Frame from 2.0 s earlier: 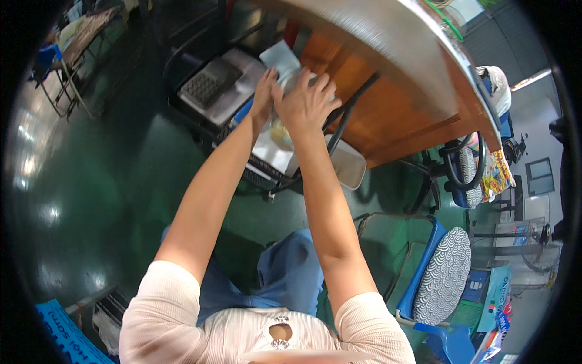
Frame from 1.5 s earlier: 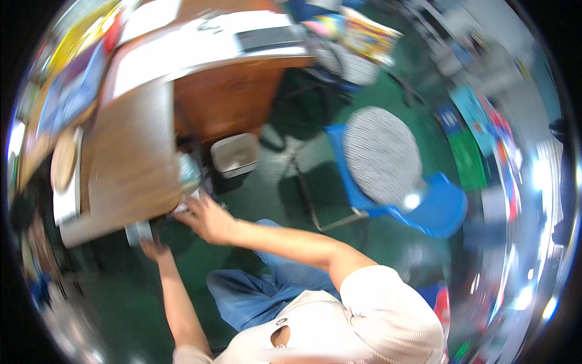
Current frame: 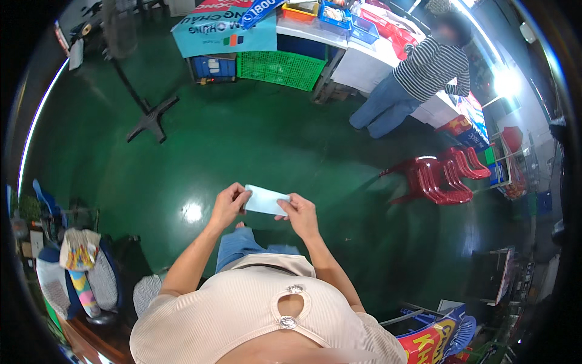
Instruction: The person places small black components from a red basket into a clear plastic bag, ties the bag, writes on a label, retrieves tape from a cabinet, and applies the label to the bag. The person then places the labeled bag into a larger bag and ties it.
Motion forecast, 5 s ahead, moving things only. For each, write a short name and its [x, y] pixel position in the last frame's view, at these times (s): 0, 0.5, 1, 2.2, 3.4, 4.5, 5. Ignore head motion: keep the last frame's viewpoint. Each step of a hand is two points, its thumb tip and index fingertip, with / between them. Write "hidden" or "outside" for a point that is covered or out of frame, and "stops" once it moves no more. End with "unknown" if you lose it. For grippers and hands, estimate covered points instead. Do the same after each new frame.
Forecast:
light blue paper label: [266, 201] [309, 75] [304, 24] [313, 24] [321, 27] [331, 36] [331, 36]
silver marker pen: hidden hidden hidden hidden [330, 10] [331, 37] [331, 44]
black pen cap: hidden hidden hidden hidden [324, 12] [306, 29] [314, 40]
left hand: [251, 193]/[248, 199] [309, 62]/[307, 66] [300, 18]/[299, 20] [308, 16]/[308, 17] [324, 10]/[321, 14] [308, 27]/[308, 31] [316, 39]/[316, 38]
right hand: [280, 201]/[280, 204] [319, 64]/[320, 68] [338, 23]/[337, 25] [342, 29]/[344, 31] [332, 8]/[329, 10] [327, 37]/[331, 39] [330, 45]/[331, 41]

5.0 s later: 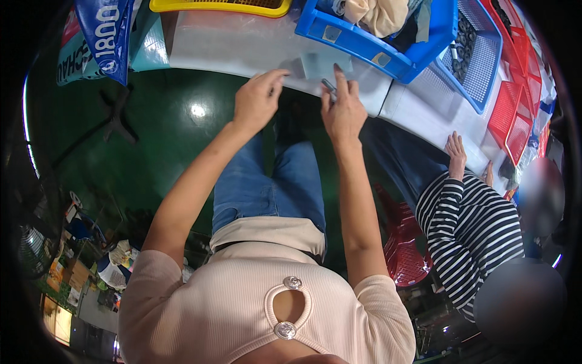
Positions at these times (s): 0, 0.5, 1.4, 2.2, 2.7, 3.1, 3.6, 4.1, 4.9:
silver marker pen: [329, 89] [357, 82] [356, 85] [358, 88] [361, 87] [364, 91] [365, 94] [365, 131] [404, 162]
black pen cap: [271, 91] [280, 95] [295, 101] [294, 102] [293, 104] [292, 103] [292, 103] [286, 100] hidden
left hand: [278, 86]/[285, 70] [300, 86]/[313, 71] [301, 90]/[316, 75] [297, 87]/[316, 76] [297, 88]/[315, 76] [295, 89]/[314, 76] [295, 89]/[314, 76] [300, 93]/[307, 79] [346, 125]/[364, 88]
right hand: [325, 92]/[335, 72] [361, 72]/[350, 76] [339, 76]/[352, 75] [339, 79]/[351, 80] [344, 78]/[356, 81] [348, 80]/[359, 85] [350, 81]/[360, 86] [343, 112]/[359, 121] [350, 148]/[367, 151]

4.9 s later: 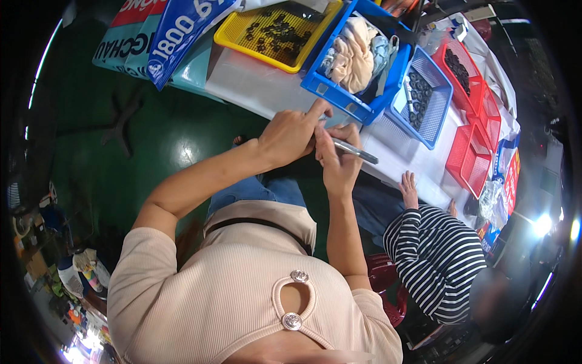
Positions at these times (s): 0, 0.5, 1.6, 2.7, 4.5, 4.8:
light blue paper label: [335, 116] [329, 117] [62, 234] [36, 115] hidden hidden
left hand: [317, 134]/[327, 111] [316, 116]/[300, 101] [67, 238]/[70, 238] [39, 119]/[41, 118] unknown
right hand: [318, 132]/[327, 139] [376, 57]/[395, 68] [67, 220]/[66, 215] [38, 111]/[40, 109] unknown

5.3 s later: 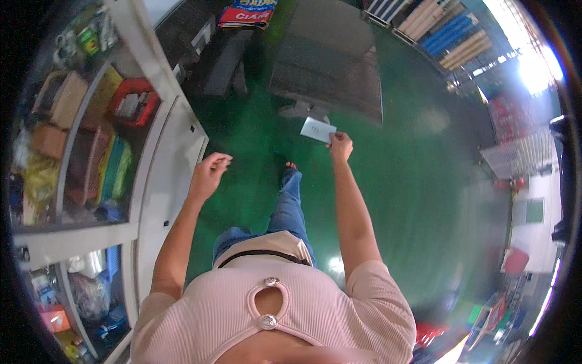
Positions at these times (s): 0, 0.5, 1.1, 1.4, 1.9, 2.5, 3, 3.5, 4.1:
light blue paper label: [318, 130] [329, 107] hidden hidden hidden hidden hidden hidden [328, 72]
sliding glass cabinet door: [91, 127] [91, 127] [59, 116] [51, 119] [33, 174] [42, 262] [39, 263] [85, 276] [85, 276]
orange tape dispenser: hidden hidden hidden hidden hidden hidden hidden [232, 19] [292, 34]
left hand: [225, 160]/[228, 158] [175, 90]/[170, 81] [124, 3]/outside [118, 13]/outside [61, 101]/[54, 77] [35, 179]/[24, 167] unknown
right hand: [331, 134]/[334, 134] [339, 100]/[340, 96] outside unknown

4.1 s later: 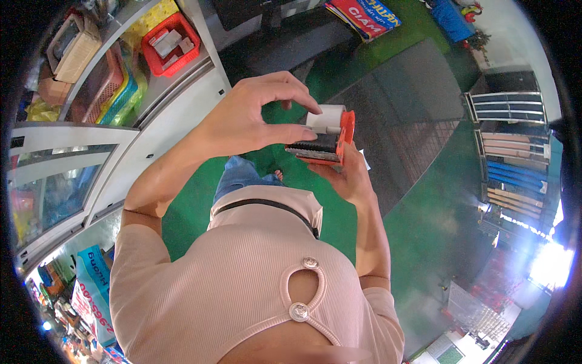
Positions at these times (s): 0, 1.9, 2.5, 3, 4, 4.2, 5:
sliding glass cabinet door: [50, 187] [50, 187] [50, 187] [50, 187] [50, 187] [50, 187] [36, 119]
orange tape dispenser: [326, 136] [322, 167] [305, 140] [168, 76] hidden hidden hidden
strip of clear tape: hidden [276, 88] hidden hidden [107, 222] [111, 223] [113, 178]
left hand: [300, 133]/[313, 112] [250, 40]/[247, 45] [303, 78]/[299, 68] [278, 128]/[266, 119] [104, 218]/[103, 222] [106, 218]/[105, 222] [107, 172]/[105, 173]
right hand: [313, 166]/[318, 142] [309, 196]/[319, 182] [296, 146]/[299, 149] [276, 108]/[280, 106] unknown

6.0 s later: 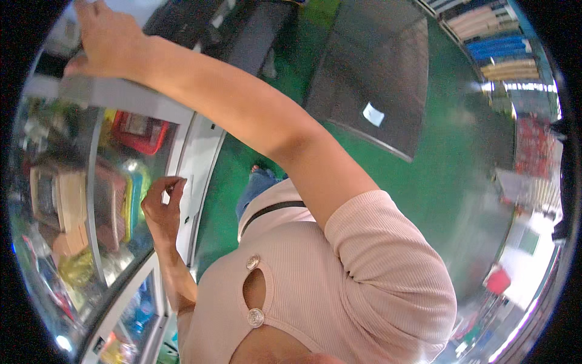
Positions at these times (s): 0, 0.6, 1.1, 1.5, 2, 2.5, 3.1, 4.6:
strip of clear tape: [260, 160] [376, 82] [404, 61] [379, 102] [370, 115] [365, 116] stops
left hand: [180, 181]/[177, 180] [381, 72]/[375, 72] [401, 36]/[406, 42] [370, 78]/[366, 80] [357, 98]/[355, 100] [357, 106]/[350, 104] [355, 108]/[350, 103] [352, 100]/[347, 100]
right hand: [71, 71]/[87, 8] [403, 103]/[379, 92] [409, 85]/[395, 77] [393, 121]/[389, 121] [386, 128]/[385, 128] [376, 126]/[377, 128] [370, 127]/[372, 131] [375, 122]/[377, 128]

